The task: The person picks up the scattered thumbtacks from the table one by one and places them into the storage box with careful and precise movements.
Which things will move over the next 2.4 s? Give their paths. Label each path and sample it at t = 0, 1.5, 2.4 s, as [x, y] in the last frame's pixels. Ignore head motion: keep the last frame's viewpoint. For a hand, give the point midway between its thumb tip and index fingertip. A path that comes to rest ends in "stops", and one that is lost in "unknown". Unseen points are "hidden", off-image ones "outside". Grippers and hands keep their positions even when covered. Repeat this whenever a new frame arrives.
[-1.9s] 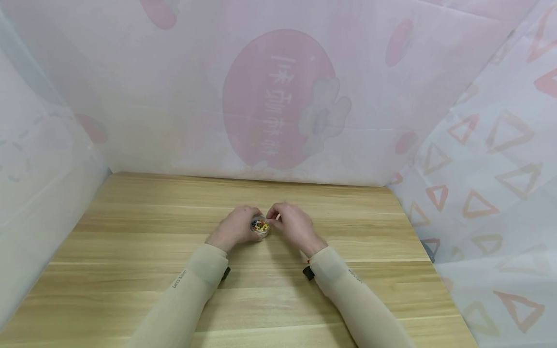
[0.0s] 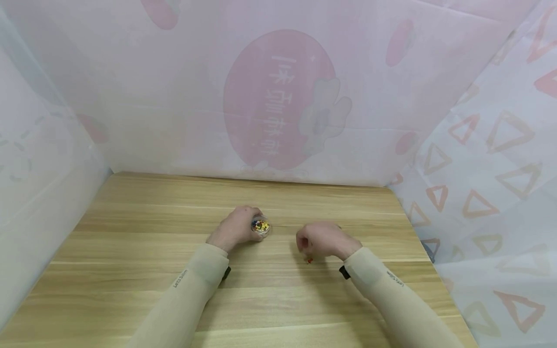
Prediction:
red thumbtack: [309, 260] [286, 234] [269, 219]
right hand: [297, 252] [280, 234] [263, 221]

